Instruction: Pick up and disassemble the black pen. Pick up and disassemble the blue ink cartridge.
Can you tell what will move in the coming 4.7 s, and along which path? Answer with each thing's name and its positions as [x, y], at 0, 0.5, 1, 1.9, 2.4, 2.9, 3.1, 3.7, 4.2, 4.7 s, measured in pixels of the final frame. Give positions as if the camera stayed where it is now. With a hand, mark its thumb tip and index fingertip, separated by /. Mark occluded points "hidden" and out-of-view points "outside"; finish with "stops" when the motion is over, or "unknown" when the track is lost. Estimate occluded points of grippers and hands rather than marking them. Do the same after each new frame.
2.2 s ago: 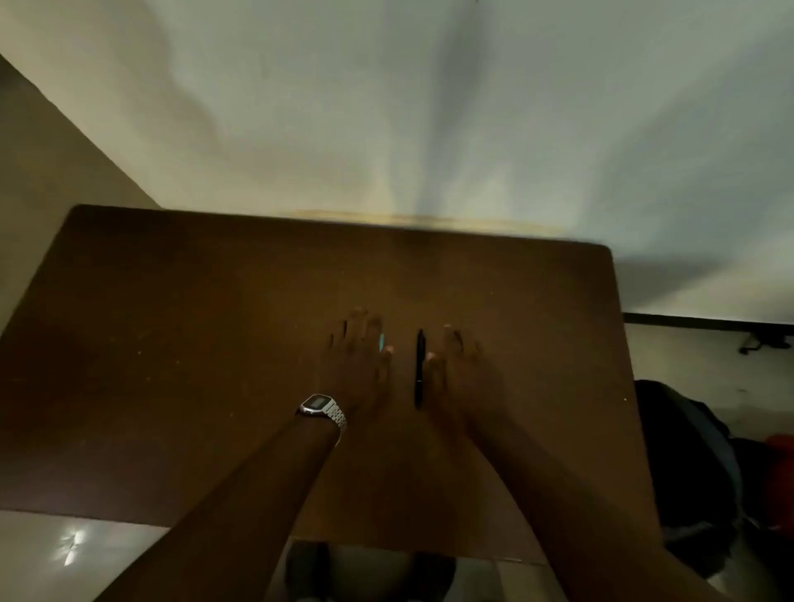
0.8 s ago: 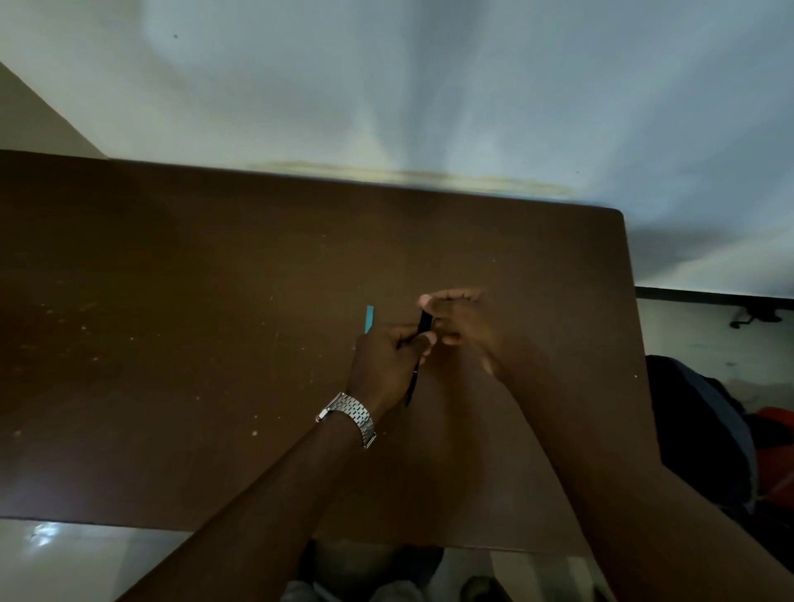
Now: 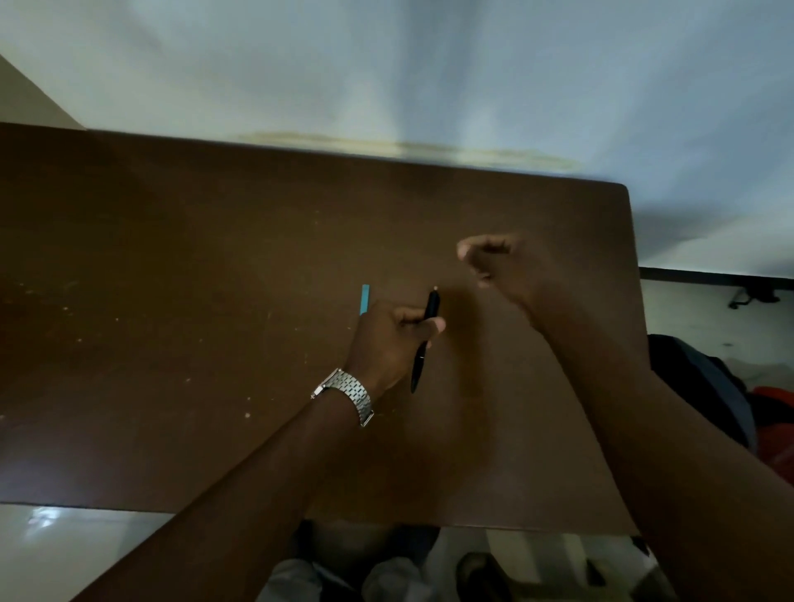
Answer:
black mechanical pencil: [424, 340] [420, 352] [422, 353] [424, 372] [427, 347] [430, 341] [430, 342] [429, 336] [407, 336] [407, 336]
blue lead refill case: [363, 303] [363, 303] [363, 303] [363, 303] [363, 303] [363, 303] [363, 303] [363, 303] [387, 309] [376, 320]
small black pencil cap: [464, 257] [454, 316] stops
small metal eraser plug: [435, 288] [421, 304] [428, 305] hidden hidden [462, 338] stops
left hand: [440, 319]/[438, 328] [432, 334]/[425, 330] [435, 336]/[431, 329] [440, 355]/[421, 342] [439, 331]/[418, 322] [440, 327]/[419, 319] [440, 326]/[420, 320] [383, 306]/[355, 293] [399, 309]/[389, 304] [382, 325]/[372, 307]
right hand: [463, 250]/[458, 248] [461, 317]/[455, 306] [424, 292]/[425, 301] [464, 329]/[467, 338] [448, 336]/[453, 339] [420, 359]/[418, 358] [424, 358]/[421, 354] [433, 341]/[428, 337] [398, 289]/[391, 295] [384, 299]/[375, 294]

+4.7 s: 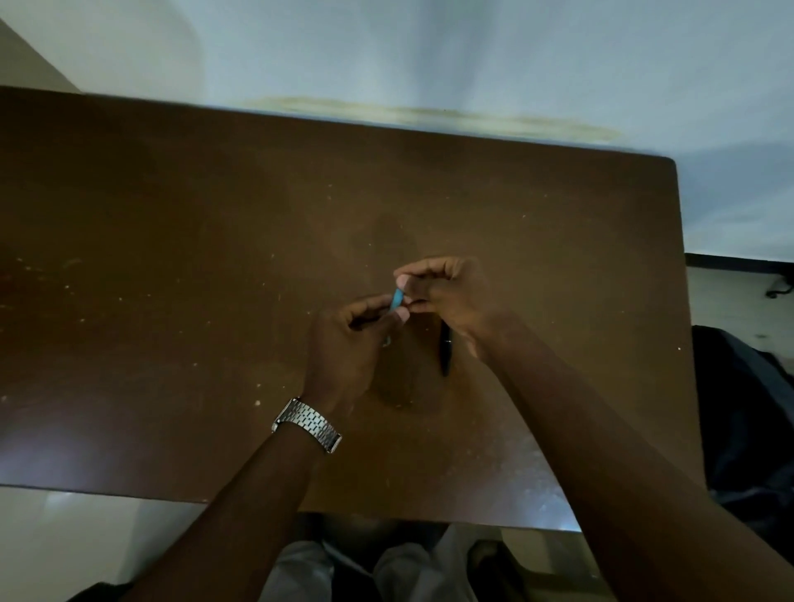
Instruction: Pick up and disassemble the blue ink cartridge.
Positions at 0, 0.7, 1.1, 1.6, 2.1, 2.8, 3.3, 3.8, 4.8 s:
blue lead refill case: [396, 305] [387, 293] [377, 281] [359, 269] [347, 281] [342, 281] [353, 276] [365, 278] [352, 304]
small teal case cap: [386, 340] [377, 328] [380, 313] hidden hidden hidden hidden hidden [373, 280]
left hand: [403, 311]/[392, 291] [396, 297]/[389, 282] [389, 280]/[378, 277] [372, 264]/[363, 264] [362, 276]/[351, 276] [356, 275]/[346, 275] [366, 276]/[357, 271] [377, 284]/[367, 275] [360, 304]/[350, 299]
right hand: [405, 283]/[395, 277] [399, 264]/[391, 257] [380, 316]/[372, 319] [371, 339]/[364, 338] [378, 283]/[383, 285] [369, 284]/[365, 280] [391, 274]/[374, 274] [383, 309]/[359, 300] [408, 384]/[399, 377]

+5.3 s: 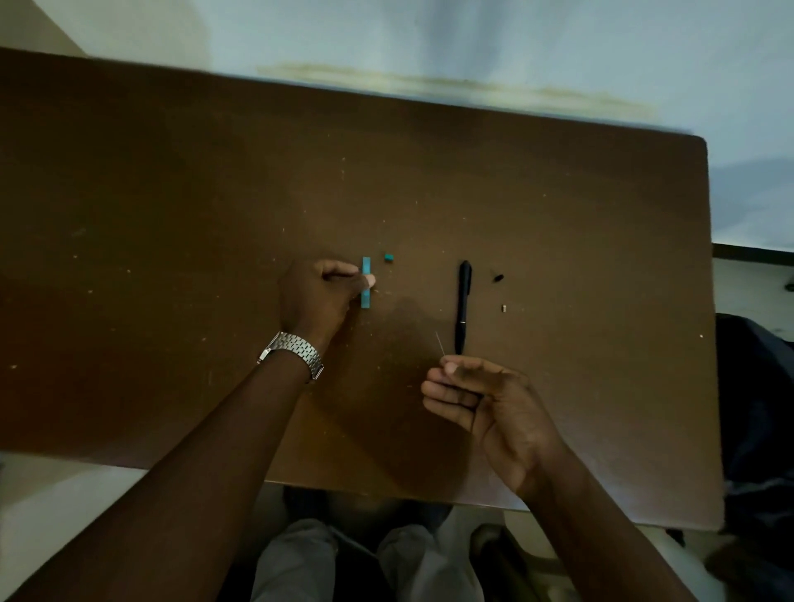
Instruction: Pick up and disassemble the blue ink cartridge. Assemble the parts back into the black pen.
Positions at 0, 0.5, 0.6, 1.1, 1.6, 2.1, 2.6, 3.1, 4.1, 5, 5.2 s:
black mechanical pencil: [462, 308] [462, 308] [470, 302] [482, 301] [519, 304] [513, 302] [517, 293] [504, 296] stops
small metal eraser plug: [504, 308] [504, 308] [504, 308] [504, 308] [504, 308] [504, 308] [504, 308] [504, 308] hidden [502, 254] [505, 258]
thin pencil lead: [440, 346] hidden hidden hidden [539, 269] [533, 274] hidden hidden hidden hidden hidden
left hand: [375, 277]/[364, 274] [499, 309]/[461, 289] [484, 308]/[458, 290] [470, 316]/[470, 301] [489, 311]/[485, 289] [479, 307]/[479, 288] [475, 297]/[476, 278] [473, 300]/[474, 282] [481, 307]/[476, 281] [475, 302]/[468, 278] [476, 303]/[471, 280]
right hand: [450, 373]/[438, 364] [532, 316]/[531, 315] [541, 305]/[541, 307] [553, 261]/[561, 270] [554, 265]/[558, 270] [550, 268]/[554, 272] [528, 279]/[537, 281] [531, 272]/[532, 249] [527, 263]/[521, 271] [510, 261]/[505, 244] [507, 264]/[506, 250]

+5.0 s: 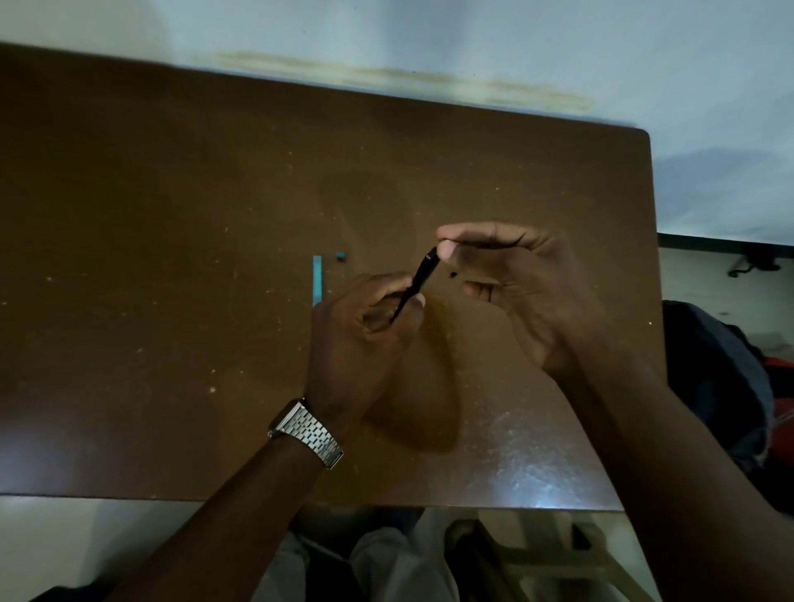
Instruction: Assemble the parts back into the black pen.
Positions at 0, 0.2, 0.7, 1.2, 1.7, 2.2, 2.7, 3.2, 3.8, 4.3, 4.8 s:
black mechanical pencil: [414, 287] [416, 287] [418, 299] [422, 296] [409, 282] [415, 286] [415, 289] [414, 291] [411, 300] [393, 302] [383, 300]
small black pencil cap: [453, 274] [453, 274] [453, 275] [452, 276] [452, 276] [439, 229] [434, 239] [429, 248] [410, 243] [398, 252] [392, 253]
small metal eraser plug: [439, 245] [442, 249] [442, 267] [447, 260] [416, 238] [425, 244] [431, 243] hidden hidden hidden hidden
left hand: [418, 296]/[410, 271] [419, 297]/[414, 273] [421, 308]/[421, 277] [421, 309]/[419, 280] [409, 295]/[397, 270] [414, 302]/[405, 279] [418, 301]/[410, 276] [419, 300]/[411, 276] [418, 302]/[413, 285] [402, 297]/[397, 286] [361, 267]/[361, 272]
right hand: [448, 252]/[443, 235] [444, 255]/[443, 240] [451, 271]/[449, 260] [457, 274]/[449, 255] [451, 282]/[454, 260] [448, 223]/[435, 220] [447, 224]/[429, 230] [440, 237]/[428, 241] [412, 266]/[409, 251] [396, 267]/[402, 264] [395, 240]/[389, 237]

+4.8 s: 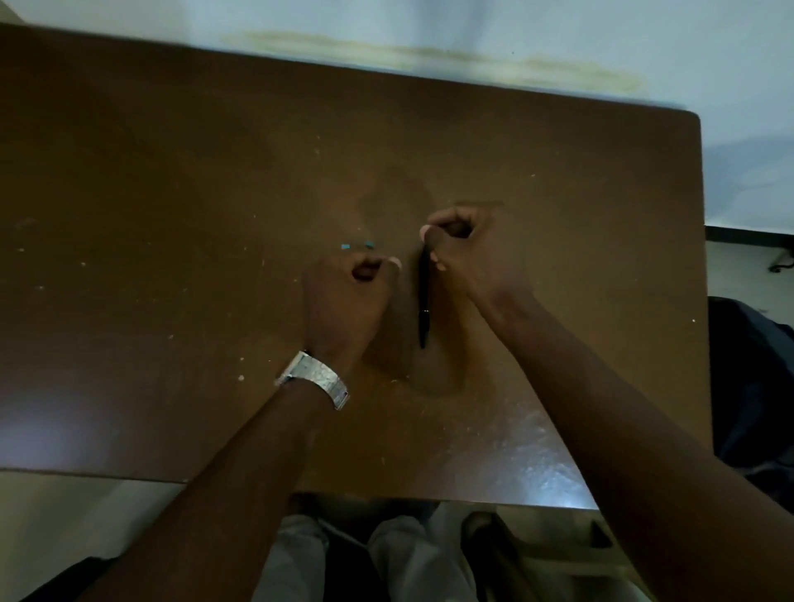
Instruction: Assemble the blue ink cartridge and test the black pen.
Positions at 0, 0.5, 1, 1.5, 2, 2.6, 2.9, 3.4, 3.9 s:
black mechanical pencil: [424, 290] [423, 273] [423, 256] [423, 256] [423, 256] [423, 256] [423, 256] [431, 288] [489, 254]
blue lead refill case: [345, 248] [348, 267] [333, 256] [351, 230] [362, 231] [365, 259] [358, 265] [365, 262] [365, 262]
small black pencil cap: [426, 242] [426, 241] [426, 240] [426, 239] [426, 239] [426, 239] [426, 239] [430, 240] [499, 195]
small teal case cap: [368, 246] [370, 255] [372, 266] [374, 278] [382, 269] [365, 295] [357, 298] hidden hidden
left hand: [392, 256]/[392, 261] [344, 264]/[346, 252] [344, 246]/[337, 247] [371, 229]/[359, 226] [380, 229]/[368, 223] [379, 260]/[366, 248] [373, 269]/[361, 255] [399, 279]/[382, 261] [479, 286]/[485, 265]
right hand: [428, 228]/[421, 226] [365, 257]/[365, 255] [358, 245]/[358, 244] [378, 282]/[378, 264] [385, 278]/[387, 262] [392, 285]/[395, 278] [437, 278]/[441, 282] [421, 271]/[437, 285] [509, 186]/[463, 203]

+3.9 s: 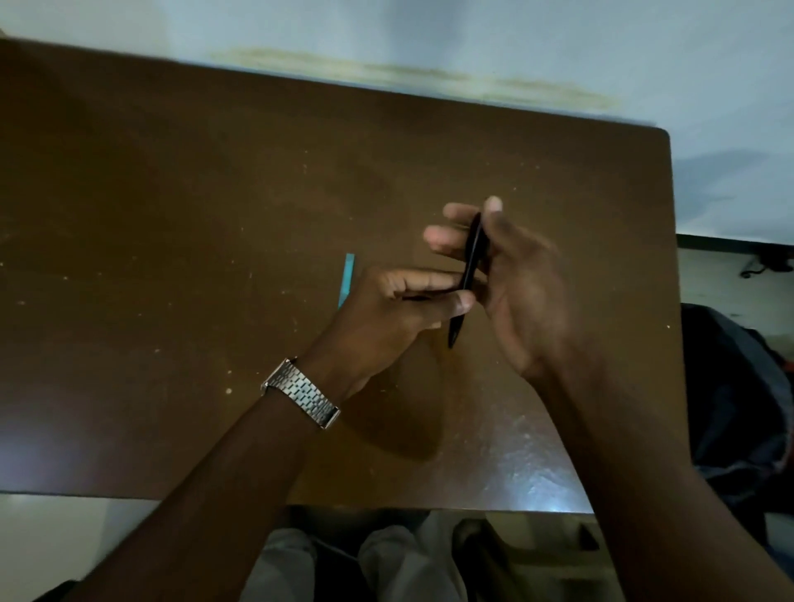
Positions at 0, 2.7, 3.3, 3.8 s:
black mechanical pencil: [468, 279] [523, 248] [514, 247] [489, 247]
small black pencil cap: [480, 216] [548, 142] [539, 144] [497, 160]
left hand: [464, 301]/[469, 280] [412, 240]/[486, 312] [410, 240]/[482, 311] [441, 254]/[458, 263]
right hand: [489, 205]/[446, 221] [549, 139]/[516, 205] [539, 134]/[504, 196] [504, 171]/[446, 182]

